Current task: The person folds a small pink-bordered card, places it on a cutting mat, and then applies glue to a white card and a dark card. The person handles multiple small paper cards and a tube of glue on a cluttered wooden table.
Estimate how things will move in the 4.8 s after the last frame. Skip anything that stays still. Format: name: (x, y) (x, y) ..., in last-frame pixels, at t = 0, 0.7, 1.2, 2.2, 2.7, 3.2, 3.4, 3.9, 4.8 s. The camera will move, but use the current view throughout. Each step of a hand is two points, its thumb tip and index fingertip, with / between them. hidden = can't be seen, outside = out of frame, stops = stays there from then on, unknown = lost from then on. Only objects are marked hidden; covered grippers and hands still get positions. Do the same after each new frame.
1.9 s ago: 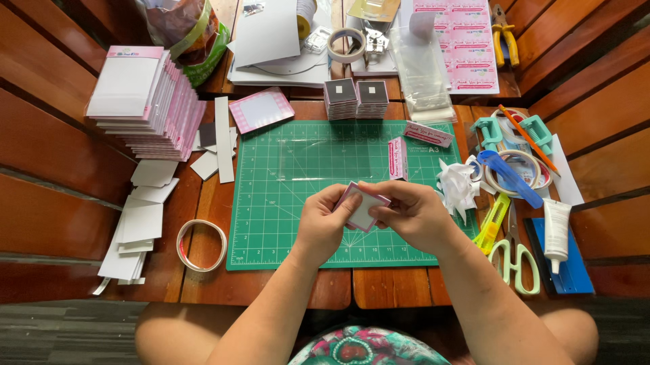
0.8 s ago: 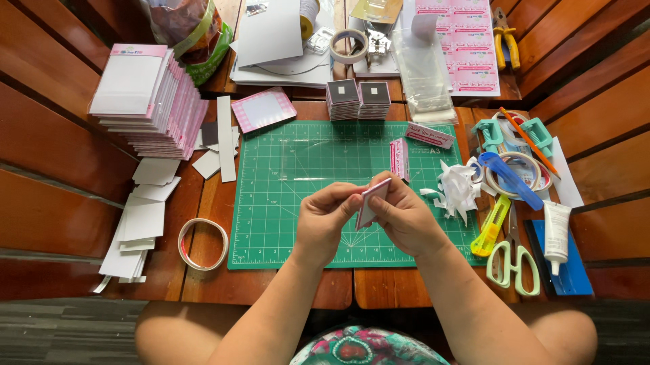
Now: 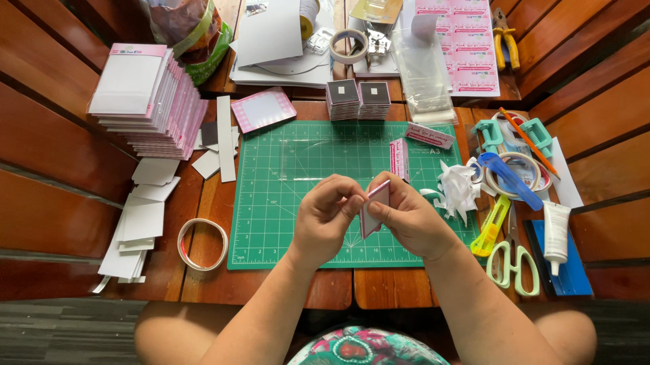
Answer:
small pink-bordered card packet: (375, 208) (372, 203) (375, 196) (365, 202) (372, 205) (374, 207) (374, 208) (373, 209) (359, 206)
left hand: (361, 195)/(366, 196) (356, 188)/(360, 192) (353, 181)/(358, 177) (348, 181)/(354, 185) (363, 188)/(362, 189) (361, 195)/(351, 189) (357, 200)/(348, 193) (353, 195)/(348, 192) (355, 185)/(353, 186)
right hand: (369, 204)/(370, 199) (367, 198)/(371, 192) (365, 189)/(372, 188) (369, 190)/(366, 189) (383, 184)/(371, 188) (390, 204)/(377, 195) (384, 209)/(377, 200) (384, 212)/(377, 201) (373, 208)/(371, 185)

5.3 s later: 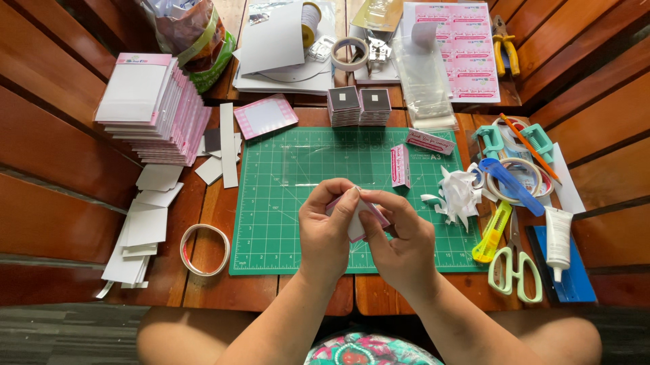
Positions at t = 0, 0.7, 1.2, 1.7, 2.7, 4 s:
small pink-bordered card packet: (359, 214) (358, 213) (351, 208) (355, 197) (366, 214) (364, 213)
left hand: (352, 189)/(354, 192) (347, 187)/(348, 192) (337, 184)/(337, 188) (336, 177)/(337, 181) (357, 201)/(363, 205) (355, 197)/(361, 198)
right hand: (362, 216)/(362, 190) (362, 212)/(354, 186) (357, 211)/(370, 206) (353, 204)/(379, 181) (368, 216)/(368, 192) (364, 212)/(390, 201)

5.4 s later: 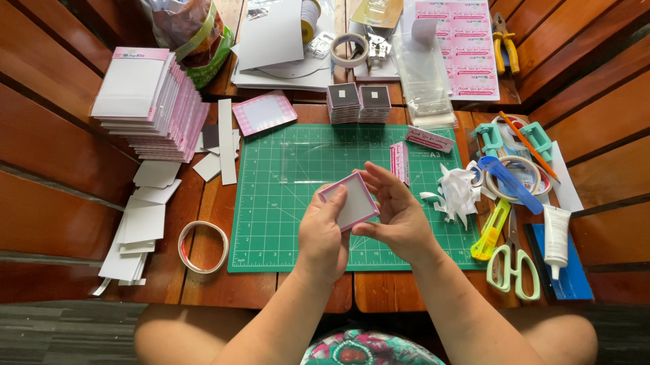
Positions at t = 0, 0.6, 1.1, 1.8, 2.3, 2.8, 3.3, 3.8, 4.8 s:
small pink-bordered card packet: (348, 201) (342, 202) (339, 203) (339, 201) (340, 201) (349, 205) (359, 208) (364, 205) (365, 203)
left hand: (339, 189)/(342, 188) (337, 192)/(337, 191) (333, 194)/(335, 195) (333, 194)/(337, 195) (335, 192)/(335, 197) (345, 195)/(345, 205) (357, 201)/(357, 209) (360, 196)/(359, 203) (361, 198)/(357, 197)
right hand: (353, 232)/(370, 164) (374, 208)/(364, 211) (368, 210)/(363, 216) (368, 206)/(365, 213) (367, 196)/(361, 211) (379, 185)/(368, 201) (374, 187)/(368, 201) (380, 178)/(369, 187) (378, 191)/(370, 187)

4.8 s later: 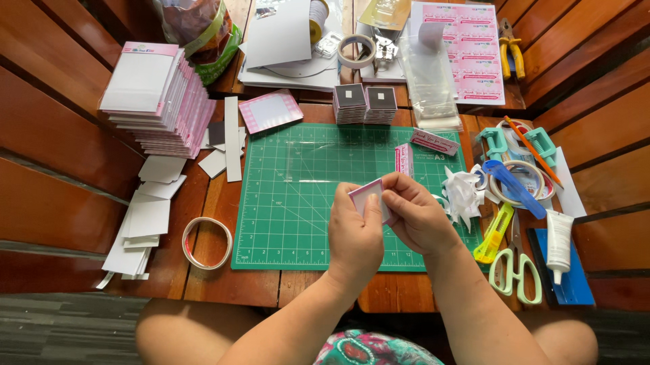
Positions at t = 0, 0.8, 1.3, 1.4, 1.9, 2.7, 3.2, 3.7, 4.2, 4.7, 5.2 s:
small pink-bordered card packet: (372, 203) (371, 188) (368, 188) (367, 190) (364, 198) (367, 198) (375, 189) (388, 182) (378, 184) (392, 187) (379, 188)
left hand: (369, 197)/(364, 197) (342, 176)/(351, 197) (351, 182)/(356, 198) (348, 180)/(355, 183) (344, 178)/(357, 187) (382, 182)/(367, 187) (375, 169)/(372, 176) (375, 160)/(381, 166) (357, 164)/(366, 175) (370, 170)/(378, 171) (388, 186)/(383, 185)
right hand: (385, 192)/(377, 187) (393, 189)/(389, 184) (388, 189)/(386, 187) (386, 191)/(385, 189) (388, 180)/(378, 185) (385, 182)/(380, 186) (396, 175)/(388, 177) (409, 171)/(402, 170) (379, 218)/(398, 152) (372, 214)/(390, 164) (373, 194)/(375, 165)

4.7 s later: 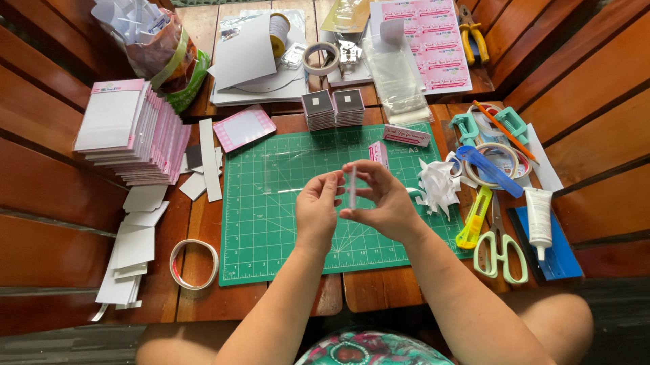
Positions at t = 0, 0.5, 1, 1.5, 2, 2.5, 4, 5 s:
small pink-bordered card packet: (352, 189) (342, 191) (326, 179) (332, 183) (334, 182) (347, 189) stops
left hand: (333, 175)/(343, 174) (353, 187)/(348, 188) (332, 174)/(327, 174) (336, 180)/(330, 185) (338, 179)/(334, 183) (348, 188)/(347, 188) stops
right hand: (337, 217)/(348, 167) (338, 198)/(331, 170) (324, 208)/(356, 161) (338, 205)/(353, 155) (342, 203)/(356, 153) (343, 200)/(338, 165) (341, 204)/(338, 170) (336, 201)/(330, 169)

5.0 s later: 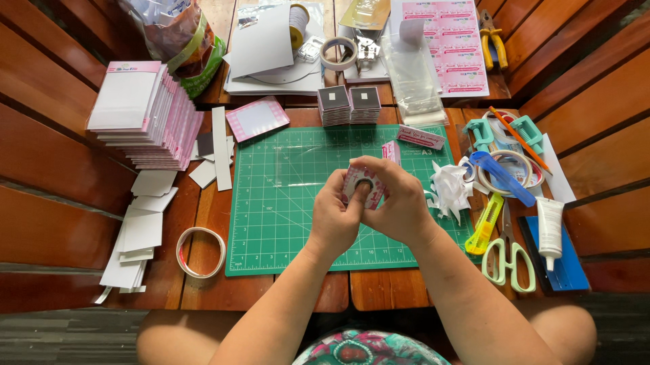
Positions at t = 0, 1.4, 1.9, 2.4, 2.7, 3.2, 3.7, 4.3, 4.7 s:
small pink-bordered card packet: (364, 188) (363, 187) (351, 185) (357, 193) (358, 197) (364, 197) (363, 188) (373, 202) (375, 204)
left hand: (364, 185)/(363, 185) (365, 187)/(363, 184) (351, 185)/(349, 183) (360, 196)/(359, 191) (366, 201)/(365, 194) (367, 201)/(363, 194) (361, 185)/(357, 188) (359, 182)/(366, 175) (362, 181)/(367, 179)
right hand: (354, 197)/(352, 164) (354, 201)/(364, 169) (365, 201)/(395, 162) (377, 197)/(378, 186) (369, 197)/(365, 190) (370, 201)/(366, 182) (369, 184)/(366, 178) (371, 198)/(367, 190) (375, 200)/(367, 193)

